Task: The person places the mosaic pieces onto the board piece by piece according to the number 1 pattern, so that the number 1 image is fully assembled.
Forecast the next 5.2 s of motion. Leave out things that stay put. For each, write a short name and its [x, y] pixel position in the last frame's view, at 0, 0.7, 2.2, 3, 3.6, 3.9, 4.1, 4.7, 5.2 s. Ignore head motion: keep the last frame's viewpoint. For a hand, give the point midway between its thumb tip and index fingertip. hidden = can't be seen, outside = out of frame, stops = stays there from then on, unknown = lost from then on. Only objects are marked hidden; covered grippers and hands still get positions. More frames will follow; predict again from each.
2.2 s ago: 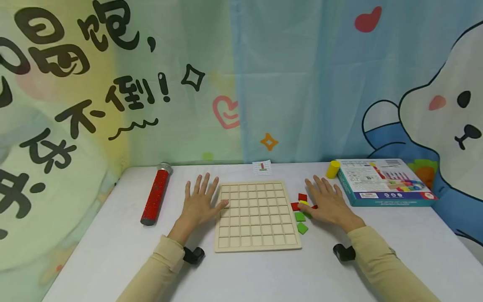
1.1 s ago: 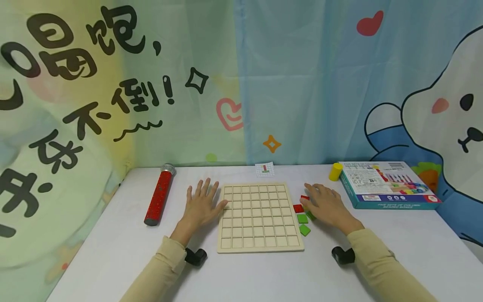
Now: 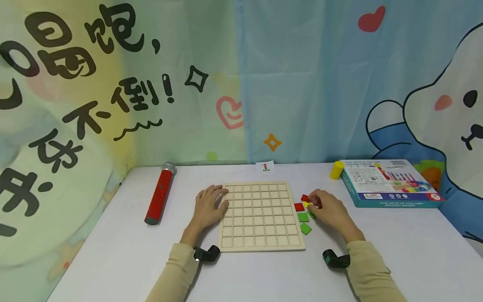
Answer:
yellow mosaic piece: [306, 205] [310, 205] [309, 202] [290, 198] [279, 194] [275, 194] [271, 194] [260, 194] [255, 194]
right hand: [313, 202] [311, 201] [315, 196] [297, 191] [285, 189] [281, 188] [277, 188] [266, 188] [260, 188]

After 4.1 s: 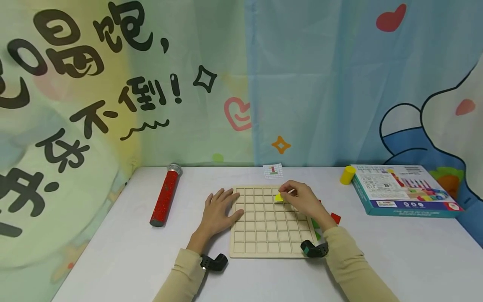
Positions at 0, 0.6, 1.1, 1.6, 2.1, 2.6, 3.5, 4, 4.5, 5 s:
yellow mosaic piece: [279, 198] [268, 198] [263, 198] [259, 198] stops
right hand: [285, 192] [274, 192] [268, 191] [265, 192] [265, 196] [272, 196] [311, 196] [316, 201] stops

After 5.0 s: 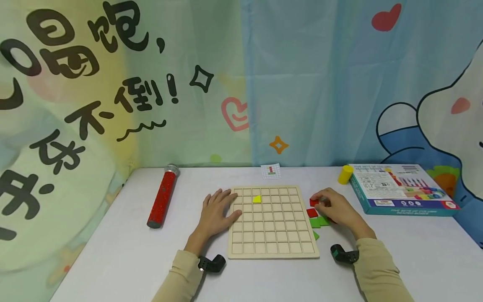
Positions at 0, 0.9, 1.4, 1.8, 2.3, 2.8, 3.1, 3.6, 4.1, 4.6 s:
red square mosaic piece: [314, 202] [308, 200] [299, 200] [292, 201] [284, 200] [278, 196] [272, 197] [266, 199] stops
right hand: [317, 201] [312, 198] [305, 199] [298, 199] [290, 199] [284, 196] [278, 196] [272, 198] stops

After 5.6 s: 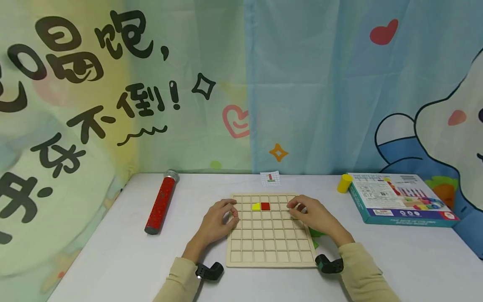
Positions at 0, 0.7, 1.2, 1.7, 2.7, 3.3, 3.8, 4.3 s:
red square mosaic piece: hidden hidden hidden [334, 226] [333, 224] [330, 223] [322, 221] [312, 218]
right hand: [294, 208] [310, 214] [321, 218] [333, 227] [334, 225] [330, 223] [322, 220] [314, 216]

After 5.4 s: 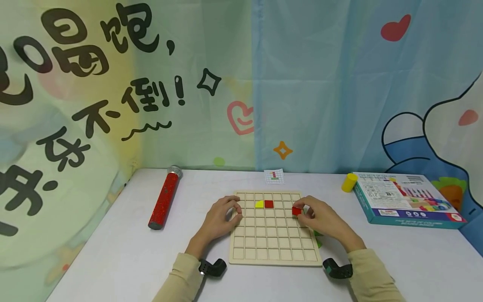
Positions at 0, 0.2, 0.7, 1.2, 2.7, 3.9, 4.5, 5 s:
red square mosaic piece: [297, 211] [293, 210] [284, 211] [275, 211] [270, 212] stops
right hand: [301, 210] [297, 210] [288, 210] [280, 210] [279, 208] [316, 210] [318, 215] [320, 215]

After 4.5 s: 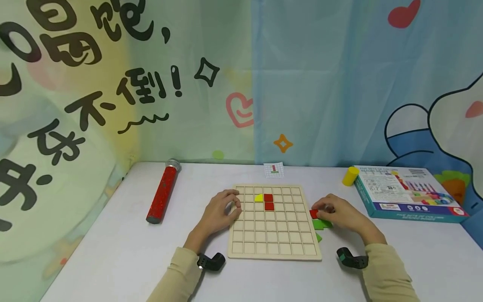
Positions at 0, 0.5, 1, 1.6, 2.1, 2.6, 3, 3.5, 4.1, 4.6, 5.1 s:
red square mosaic piece: [314, 214] [314, 213] [315, 211] [309, 210] [305, 210] [302, 210] [296, 211] [291, 213] [287, 217] [278, 215] [273, 214]
right hand: [318, 209] [320, 210] [319, 210] [314, 209] [308, 209] [304, 208] [301, 208] [296, 212] [292, 216] [283, 215] [280, 214]

